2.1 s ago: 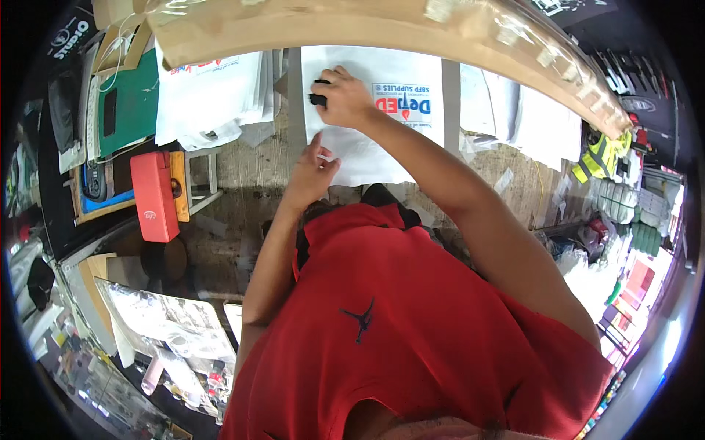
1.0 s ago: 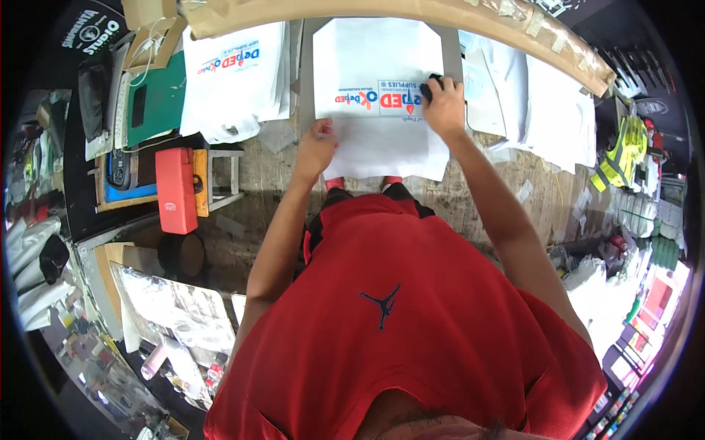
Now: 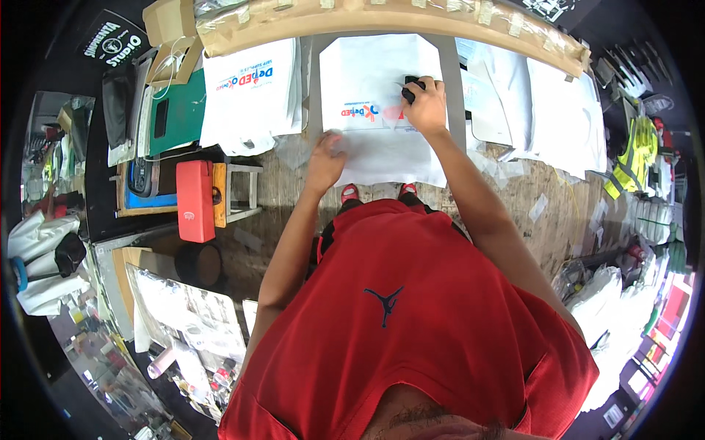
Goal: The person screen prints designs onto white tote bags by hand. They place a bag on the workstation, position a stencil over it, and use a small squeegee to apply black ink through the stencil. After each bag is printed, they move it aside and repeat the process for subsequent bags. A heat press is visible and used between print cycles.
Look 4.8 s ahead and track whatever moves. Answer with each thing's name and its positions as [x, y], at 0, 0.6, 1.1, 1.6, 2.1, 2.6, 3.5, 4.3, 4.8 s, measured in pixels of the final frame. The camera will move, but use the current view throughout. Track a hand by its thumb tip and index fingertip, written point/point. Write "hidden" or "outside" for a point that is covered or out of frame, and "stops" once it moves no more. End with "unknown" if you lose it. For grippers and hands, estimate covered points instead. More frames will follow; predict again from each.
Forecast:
black cloth: [412, 89] [439, 86] [470, 87] [496, 97] [497, 117] [467, 114] [404, 114] [414, 137] [414, 138]
translucent logo transfer film: [388, 106] [401, 98] [432, 93] [460, 91] [460, 102] [391, 109] stops
left hand: [339, 150]/[337, 132] [340, 150]/[336, 135] [339, 149]/[335, 134] [382, 143]/[373, 118] [414, 133]/[405, 104] [395, 104]/[367, 84] [383, 138]/[383, 118] [394, 142]/[395, 118] [394, 142]/[395, 119]
right hand: [407, 95]/[407, 85] [433, 89]/[436, 79] [462, 85]/[469, 80] [488, 93]/[497, 92] [493, 102]/[501, 102] [468, 98]/[467, 93] [411, 125]/[405, 115] [419, 150]/[409, 132] [417, 148]/[409, 133]

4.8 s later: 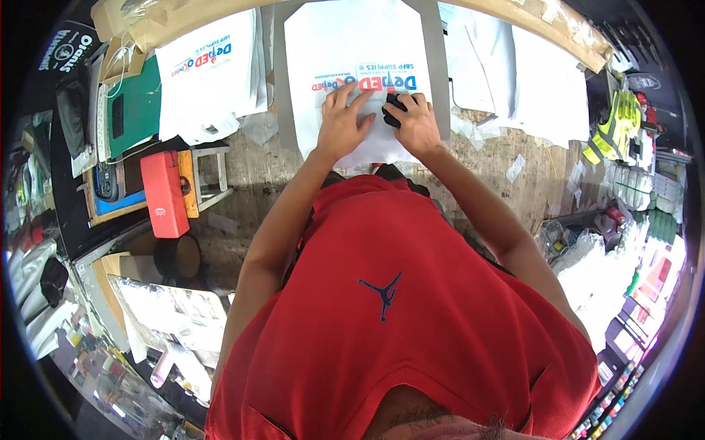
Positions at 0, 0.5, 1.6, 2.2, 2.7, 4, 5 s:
black cloth: [393, 109] [414, 102] [414, 100] [423, 96] [405, 80] [426, 109] [427, 109]
left hand: [371, 114]/[372, 90] [374, 115]/[382, 101] [375, 91]/[373, 86] [378, 94]/[375, 88] [387, 91]/[383, 86] stops
right hand: [397, 120]/[387, 104] [409, 111]/[408, 94] [410, 106]/[415, 92] [421, 90]/[426, 81] [410, 86]/[407, 77] [423, 115]/[431, 101] [423, 115]/[432, 102]

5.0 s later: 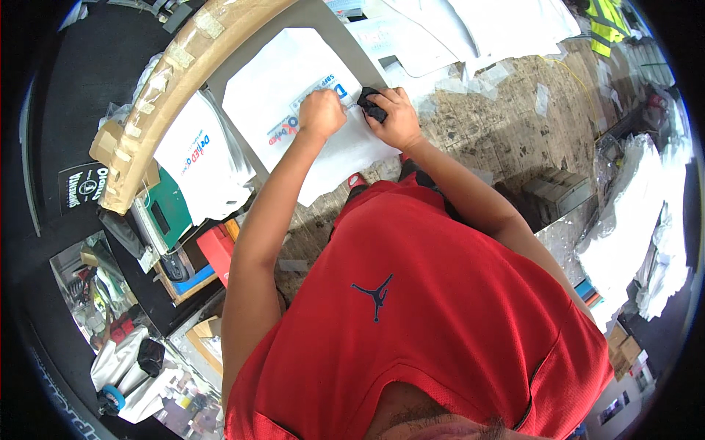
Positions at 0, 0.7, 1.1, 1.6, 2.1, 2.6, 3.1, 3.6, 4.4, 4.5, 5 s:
translucent logo transfer film: [308, 110] [304, 104] [301, 103] [305, 102] [304, 102] [308, 97] [304, 96] [310, 102] [306, 111] stops
left hand: [338, 105]/[335, 103] [304, 87]/[305, 89] [311, 86]/[309, 89] [321, 84]/[321, 86] [323, 79]/[321, 78] [322, 83]/[321, 80] [320, 82]/[318, 80] [333, 93]/[331, 93] [343, 97]/[344, 99] [342, 97]/[341, 98] [355, 106]/[347, 97]

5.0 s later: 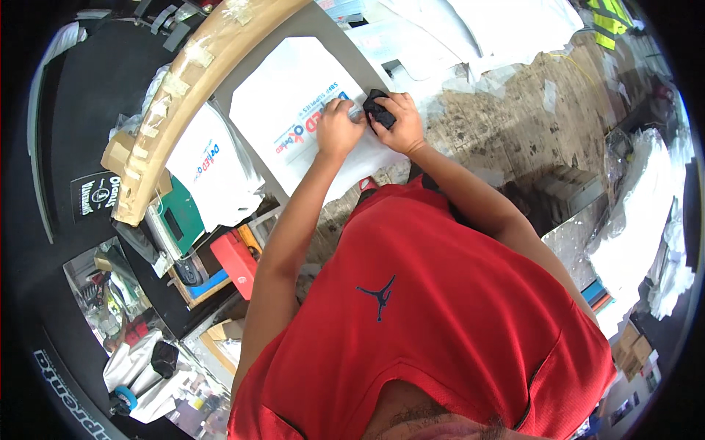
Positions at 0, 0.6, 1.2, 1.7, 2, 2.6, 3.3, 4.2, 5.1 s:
black cloth: [378, 109] [379, 109] [379, 109] [435, 55] [427, 55] stops
white tote bag: [310, 120] [310, 120] [310, 120] [310, 120] [306, 128] [250, 153] [206, 174] stops
white tote bag: hidden hidden hidden [501, 1] [501, 1] [501, 1] [501, 1] outside outside
translucent logo transfer film: [312, 119] [308, 119] [272, 147] [241, 256] [241, 256] hidden hidden hidden hidden
left hand: [358, 113]/[351, 104] [312, 112]/[312, 112] [256, 166]/[255, 163] [281, 237]/[290, 230] [317, 198]/[317, 191] [231, 188]/[239, 188] [230, 210]/[231, 212] [245, 208]/[243, 213] [436, 91]/[446, 93]
right hand: [375, 118]/[377, 98] [376, 117]/[377, 99] [376, 114]/[378, 99] [420, 46]/[436, 32] [415, 113]/[427, 114] [304, 169]/[302, 155] [242, 160]/[250, 150] [501, 57]/[513, 47] [573, 42]/[570, 37]

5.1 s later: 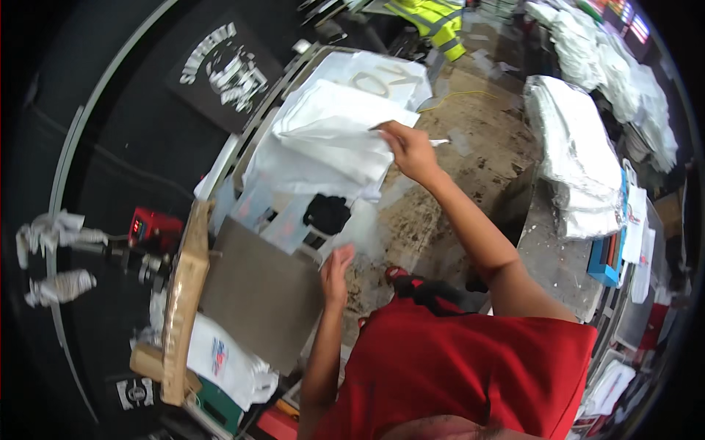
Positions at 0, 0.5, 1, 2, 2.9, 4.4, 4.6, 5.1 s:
black cloth: [327, 213] [327, 213] [327, 213] [327, 213] [327, 213] [319, 199] [325, 207] [325, 207]
white tote bag: [336, 132] [310, 274] [265, 314] [260, 312] [262, 316] [255, 323] stops
left hand: [332, 251]/[344, 244] [307, 300]/[306, 291] [245, 356]/[259, 331] [287, 350]/[289, 357] [289, 354]/[290, 358] [311, 301]/[281, 297] stops
right hand: [385, 135]/[381, 132] [370, 251]/[372, 245] [312, 276]/[313, 270] [311, 273]/[314, 265] [315, 273]/[320, 267] [326, 202]/[321, 197] [313, 203]/[306, 195] [305, 207]/[293, 191]

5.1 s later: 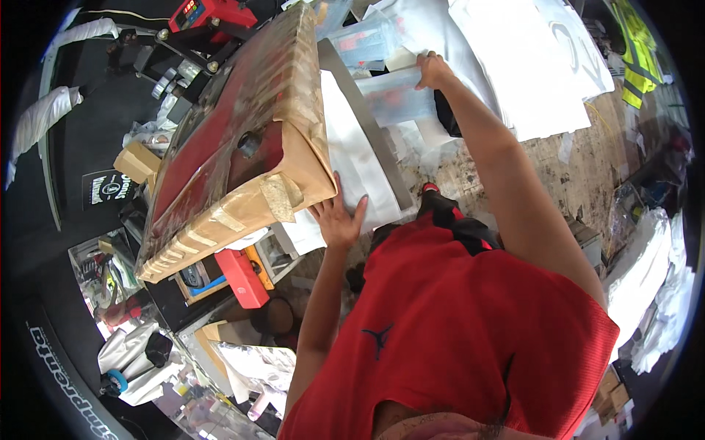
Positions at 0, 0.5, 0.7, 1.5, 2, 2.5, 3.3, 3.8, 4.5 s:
translucent logo transfer film: [394, 96] [399, 70] [409, 98] [338, 215] [289, 189] [291, 188] [310, 161] stops
left hand: [366, 197]/[336, 171] [365, 196]/[336, 172] [366, 194]/[337, 170] [301, 214]/[301, 211] [259, 202]/[263, 201] [238, 201]/[261, 195] [222, 240]/[221, 235] [340, 198]/[312, 176] unknown
right hand: [419, 85]/[418, 59] [430, 60]/[431, 46] [436, 72]/[427, 65] [392, 185]/[408, 185] [335, 132]/[343, 130] [339, 113]/[345, 131] [355, 139]/[354, 133] [364, 145]/[360, 136] [360, 147]/[359, 135]

